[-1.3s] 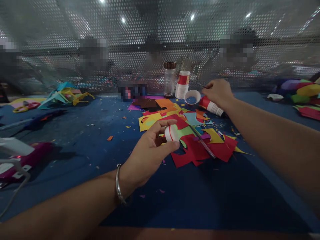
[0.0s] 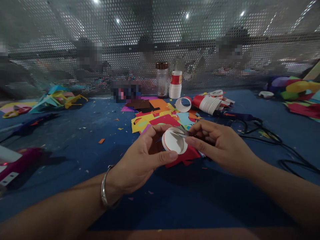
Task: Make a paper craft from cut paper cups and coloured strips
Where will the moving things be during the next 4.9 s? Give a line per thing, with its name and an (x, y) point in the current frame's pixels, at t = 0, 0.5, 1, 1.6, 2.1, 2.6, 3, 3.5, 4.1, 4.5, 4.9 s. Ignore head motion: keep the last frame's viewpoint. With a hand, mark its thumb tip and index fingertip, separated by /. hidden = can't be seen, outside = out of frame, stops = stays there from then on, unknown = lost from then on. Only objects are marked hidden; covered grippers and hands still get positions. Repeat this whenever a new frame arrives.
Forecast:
white paper cup base: (175, 141) (177, 145) (177, 145) (174, 141) (175, 143) (174, 142) (175, 143) (175, 144) (175, 146) (177, 149) (178, 152)
left hand: (181, 152)/(173, 130) (185, 158)/(173, 134) (185, 158)/(172, 134) (178, 150)/(170, 133) (179, 149)/(175, 132) (175, 147)/(171, 133) (175, 149)/(173, 133) (175, 146)/(174, 135) (173, 146)/(172, 140) (173, 149)/(179, 143) (174, 151)/(184, 144)
right hand: (183, 140)/(189, 141) (184, 139)/(189, 144) (186, 139)/(193, 147) (185, 137)/(192, 146) (185, 137)/(192, 147) (187, 139)/(192, 145) (187, 140)/(192, 145) (187, 140)/(192, 146) (188, 140)/(193, 147) (189, 144)/(191, 149) (188, 144)/(191, 150)

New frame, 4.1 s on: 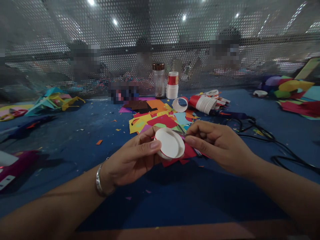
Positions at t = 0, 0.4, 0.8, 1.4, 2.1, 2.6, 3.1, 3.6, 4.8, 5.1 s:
white paper cup base: (170, 144) (171, 147) (172, 150) (170, 145) (171, 146) (169, 141) (170, 142) (171, 146) (168, 138) (168, 139)
left hand: (167, 144)/(166, 139) (167, 147)/(173, 142) (168, 149)/(178, 142) (166, 142)/(179, 138) (173, 156)/(176, 142) (168, 144)/(171, 135) (170, 144)/(178, 136) (172, 148)/(179, 142) (174, 149)/(168, 133) (172, 149)/(172, 134)

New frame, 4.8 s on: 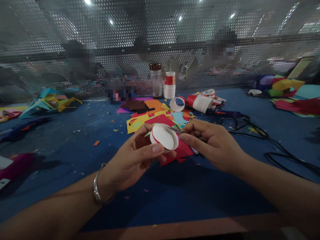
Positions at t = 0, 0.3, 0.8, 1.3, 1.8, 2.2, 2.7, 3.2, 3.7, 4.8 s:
white paper cup base: (164, 137) (164, 138) (164, 139) (164, 145) (163, 140) (164, 142) (164, 138) (165, 141) (167, 144) (169, 149)
left hand: (169, 147)/(164, 133) (167, 148)/(168, 133) (166, 150)/(165, 135) (165, 155)/(169, 142) (158, 140)/(170, 137) (161, 139)/(167, 137) (161, 135)/(167, 137) (164, 138)/(171, 137) (162, 138)/(173, 137) (164, 147)/(172, 142)

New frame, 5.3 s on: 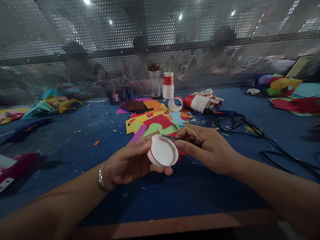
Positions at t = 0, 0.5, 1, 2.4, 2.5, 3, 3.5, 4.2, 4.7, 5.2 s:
white paper cup base: (163, 151) (161, 151) (161, 151) (160, 150) (160, 150) (157, 136) (147, 128) (160, 137) (158, 134) (153, 131)
small metal scissors: (175, 138) (174, 139) (174, 139) (173, 139) (173, 139) (180, 122) (190, 115) (175, 135) (177, 130) (180, 130)
left hand: (155, 145)/(168, 145) (154, 140)/(173, 146) (154, 139)/(174, 150) (154, 137)/(175, 152) (155, 138)/(174, 150) (164, 147)/(158, 128) (155, 135)/(146, 120) (164, 146)/(162, 128) (168, 143)/(162, 129) (148, 130)/(156, 125)
right hand: (173, 143)/(181, 149) (172, 143)/(181, 149) (171, 143)/(179, 149) (172, 143)/(179, 149) (171, 143)/(179, 149) (178, 127)/(185, 133) (181, 122)/(188, 123) (167, 142)/(168, 141) (170, 137)/(174, 141) (170, 134)/(176, 139)

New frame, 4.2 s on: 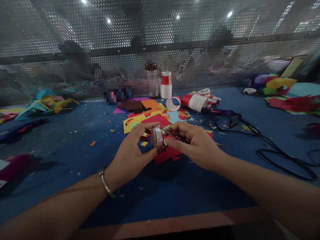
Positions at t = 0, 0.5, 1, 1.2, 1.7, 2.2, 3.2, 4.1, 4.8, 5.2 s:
white paper cup base: (157, 137) (156, 134) (150, 131) (148, 131) (146, 131) (149, 134) (158, 148) (157, 144) (155, 145) (155, 148)
small metal scissors: (173, 134) (175, 129) (177, 129) (176, 129) (172, 131) (172, 130) (167, 136) (170, 134) (169, 135) (169, 137)
left hand: (161, 146)/(159, 127) (166, 142)/(160, 128) (145, 129)/(154, 124) (143, 128)/(152, 124) (141, 124)/(152, 128) (147, 124)/(156, 129) (156, 135)/(165, 144) (162, 157)/(163, 139) (160, 156)/(157, 140) (161, 160)/(155, 142)
right hand: (164, 141)/(166, 140) (167, 136)/(171, 141) (167, 133)/(173, 138) (166, 134)/(171, 137) (166, 134)/(167, 139) (166, 133)/(168, 139) (166, 142)/(168, 145) (168, 138)/(172, 145) (167, 140)/(171, 147) (168, 141)/(171, 148)

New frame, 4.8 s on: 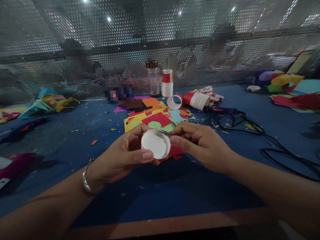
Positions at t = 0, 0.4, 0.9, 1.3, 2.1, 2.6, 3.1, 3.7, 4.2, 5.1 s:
white paper cup base: (155, 144) (156, 147) (156, 151) (156, 157) (158, 151) (158, 154) (156, 156) (158, 158) stops
small metal scissors: (170, 134) (171, 136) (170, 139) (169, 141) (171, 138) (170, 139) (171, 141) stops
left hand: (161, 156)/(158, 139) (162, 160)/(156, 141) (157, 164)/(155, 146) (155, 169)/(156, 150) (154, 155)/(160, 147) (151, 153)/(163, 149) (146, 150)/(168, 150) (150, 154)/(161, 150) (148, 151)/(165, 155) (146, 152)/(170, 156)
right hand: (169, 139)/(172, 146) (169, 140)/(173, 147) (169, 143)/(171, 149) (168, 147)/(169, 150) (169, 143)/(171, 148) (169, 144)/(170, 150) (169, 146)/(169, 150) (168, 148)/(172, 152) stops

